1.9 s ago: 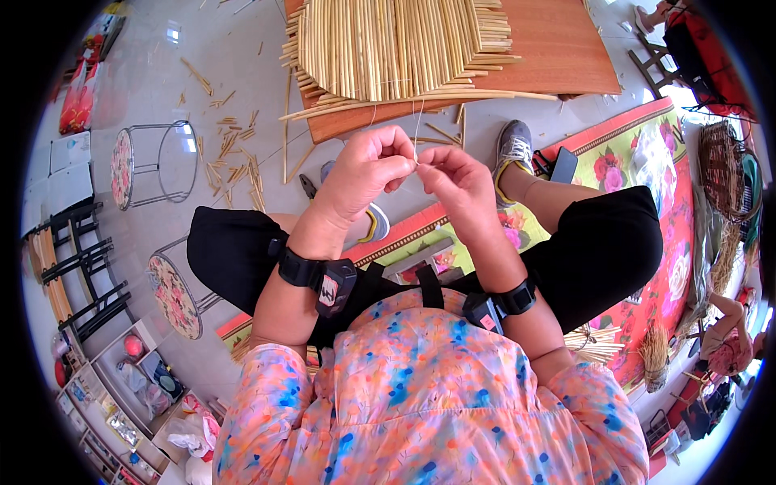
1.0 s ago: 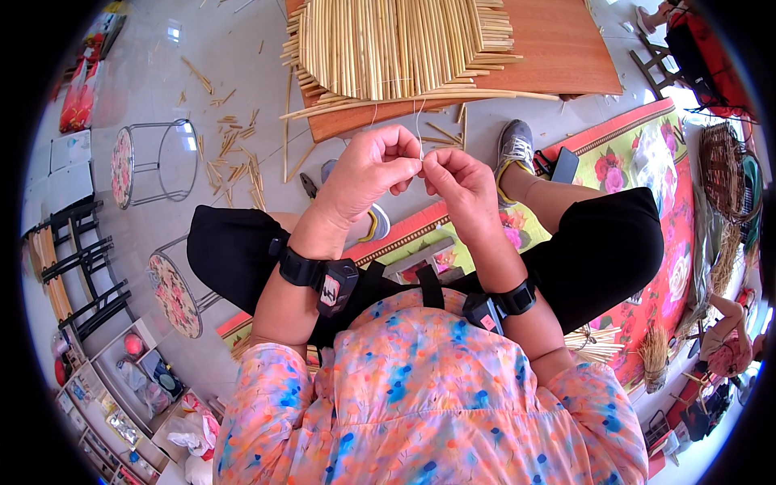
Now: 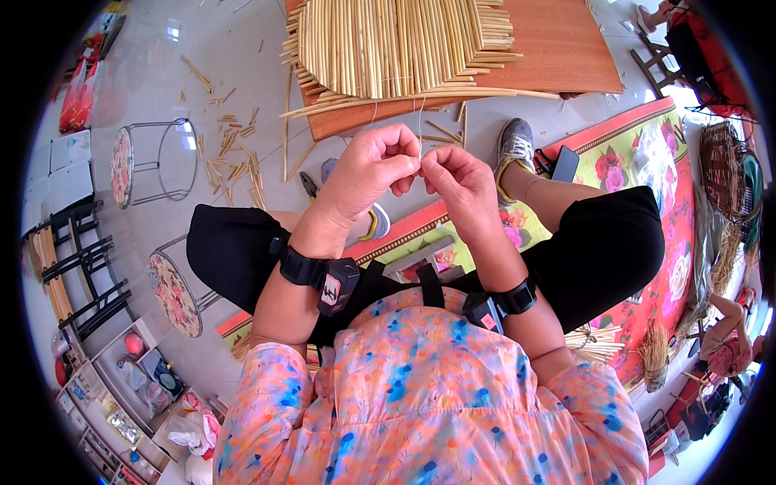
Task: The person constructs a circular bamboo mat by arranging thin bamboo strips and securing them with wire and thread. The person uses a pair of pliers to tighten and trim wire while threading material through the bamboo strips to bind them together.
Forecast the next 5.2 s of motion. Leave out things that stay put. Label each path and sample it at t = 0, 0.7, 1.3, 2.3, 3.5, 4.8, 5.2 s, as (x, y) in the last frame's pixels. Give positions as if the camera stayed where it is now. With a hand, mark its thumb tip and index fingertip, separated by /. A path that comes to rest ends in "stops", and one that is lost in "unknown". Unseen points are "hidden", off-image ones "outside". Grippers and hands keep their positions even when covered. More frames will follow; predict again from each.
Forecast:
thin white thread: (421, 129) (421, 129) (420, 129) (423, 130) (423, 140) (418, 158) (418, 157)
left hand: (418, 159)/(415, 163) (414, 161)/(411, 164) (412, 158)/(409, 162) (416, 162)/(415, 165) (415, 175)/(413, 178) (413, 188)/(415, 196) (404, 181)/(411, 193)
right hand: (427, 160)/(422, 166) (425, 161)/(421, 167) (429, 158)/(421, 170) (426, 163)/(422, 168) (431, 173)/(427, 179) (427, 196)/(424, 202) (422, 195)/(417, 197)

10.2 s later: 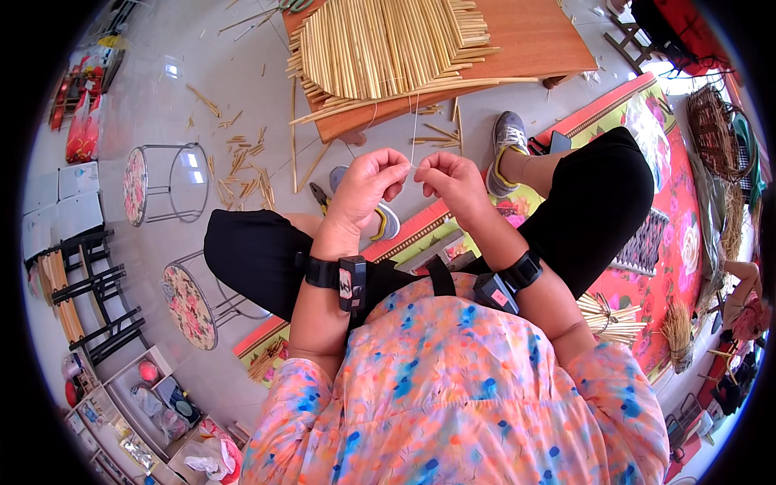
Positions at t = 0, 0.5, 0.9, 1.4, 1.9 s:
left hand: (406, 165)/(407, 169) (381, 153)/(384, 156) (402, 165)/(407, 167) (413, 174)/(411, 174) (412, 182)/(411, 179)
right hand: (420, 171)/(420, 173) (426, 172)/(425, 175) (417, 184)/(419, 188) (411, 156)/(410, 163) (410, 163)/(412, 167)

